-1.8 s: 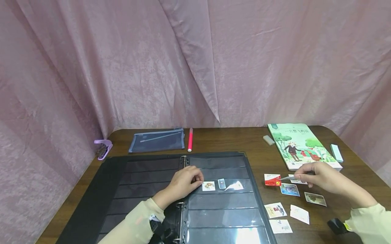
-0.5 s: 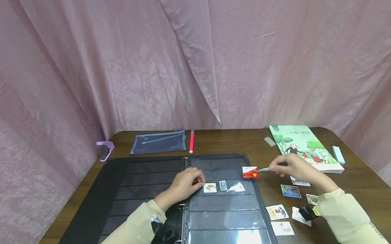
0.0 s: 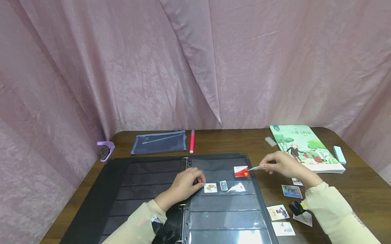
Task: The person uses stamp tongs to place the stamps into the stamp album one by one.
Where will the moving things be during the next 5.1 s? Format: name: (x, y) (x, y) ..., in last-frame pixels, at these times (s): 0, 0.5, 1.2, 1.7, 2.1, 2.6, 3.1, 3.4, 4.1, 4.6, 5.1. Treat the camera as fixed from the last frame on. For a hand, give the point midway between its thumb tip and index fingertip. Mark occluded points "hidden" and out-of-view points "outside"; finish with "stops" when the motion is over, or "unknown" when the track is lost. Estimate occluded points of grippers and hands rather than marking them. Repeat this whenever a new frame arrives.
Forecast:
metal stamp tongs: (260, 167) (255, 168) (255, 173) (255, 175) (255, 175) (257, 173) (254, 169) (251, 168) (249, 173) stops
red and white stamp: (241, 171) (237, 174) (237, 177) (237, 181) (238, 182) (237, 181) (236, 181) (236, 180) (236, 184) (236, 186) (234, 187)
right hand: (258, 167) (254, 169) (253, 173) (254, 174) (254, 175) (256, 172) (255, 168) (250, 167) (249, 170) (248, 171) (246, 172)

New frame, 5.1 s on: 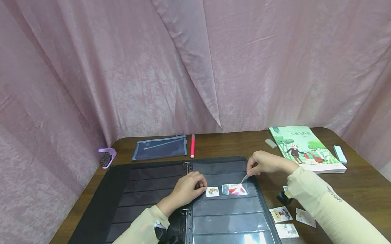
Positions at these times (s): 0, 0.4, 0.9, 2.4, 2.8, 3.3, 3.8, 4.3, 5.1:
metal stamp tongs: (247, 176) (248, 175) (254, 175) (309, 183) (317, 184) (321, 186) (323, 188) (317, 189) (316, 189)
left hand: (204, 188) (204, 188) (204, 188) (202, 206) (203, 207) (204, 207) (205, 208) (206, 207) (204, 202)
right hand: (247, 174) (248, 173) (254, 173) (309, 184) (317, 183) (321, 185) (323, 187) (317, 188) (314, 187)

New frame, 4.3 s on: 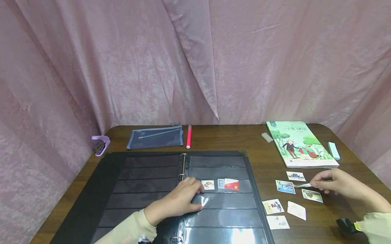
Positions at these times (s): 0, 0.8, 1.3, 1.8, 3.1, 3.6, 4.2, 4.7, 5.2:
metal stamp tongs: (310, 184) (309, 184) (311, 178) (301, 172) (239, 175) (234, 179) (231, 186) (231, 189) (230, 189)
blue landscape stamp: (285, 187) (284, 187) (284, 183) (274, 178) (217, 184) (212, 189) (212, 197) (211, 199) (210, 200)
right hand: (310, 184) (307, 182) (311, 177) (299, 172) (237, 175) (231, 179) (230, 186) stops

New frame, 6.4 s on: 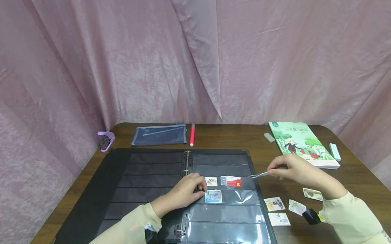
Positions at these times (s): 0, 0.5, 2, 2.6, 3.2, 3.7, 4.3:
metal stamp tongs: (266, 174) (288, 183) (298, 198) (302, 194) (301, 180) (284, 174) (267, 173)
cream stamp with figures: (274, 204) (274, 204) (274, 204) (277, 200) (274, 186) (259, 180) (244, 178)
right hand: (266, 173) (288, 182) (298, 198) (303, 193) (300, 180) (284, 174) (265, 173)

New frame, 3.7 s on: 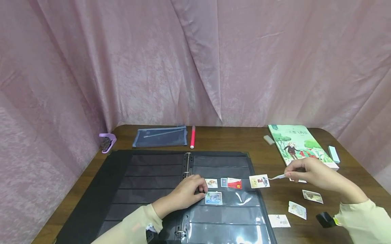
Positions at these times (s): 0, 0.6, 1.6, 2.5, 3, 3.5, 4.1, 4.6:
metal stamp tongs: (284, 176) (266, 174) (254, 180) (255, 186) (256, 188) (256, 186) (253, 184) (254, 187)
cream stamp with figures: (259, 181) (244, 179) (232, 186) (233, 191) (234, 193) (234, 193) (235, 194) (236, 198)
right hand: (284, 176) (265, 174) (253, 180) (253, 186) (255, 188) (255, 186) (252, 183) (254, 185)

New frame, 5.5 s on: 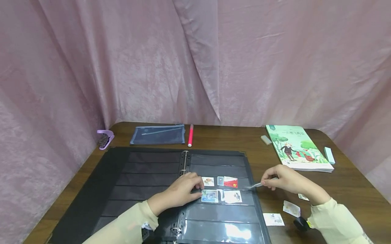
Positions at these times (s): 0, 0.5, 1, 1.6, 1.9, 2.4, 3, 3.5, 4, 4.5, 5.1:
metal stamp tongs: (261, 184) (273, 184) (293, 183) (318, 177) (319, 176) (317, 179) (315, 179) (318, 177) (319, 176) (314, 175) (293, 182)
white stamp with dark blue picture: (293, 177) (293, 177) (293, 177) (293, 177) (293, 177) (293, 177) (292, 177) (292, 176) (291, 176) (285, 176) (267, 185)
left hand: (201, 192) (201, 198) (201, 212) stops
right hand: (261, 183) (273, 183) (293, 183) (319, 177) (320, 177) (316, 179) (314, 179) (317, 177) (318, 176) (313, 176) (293, 183)

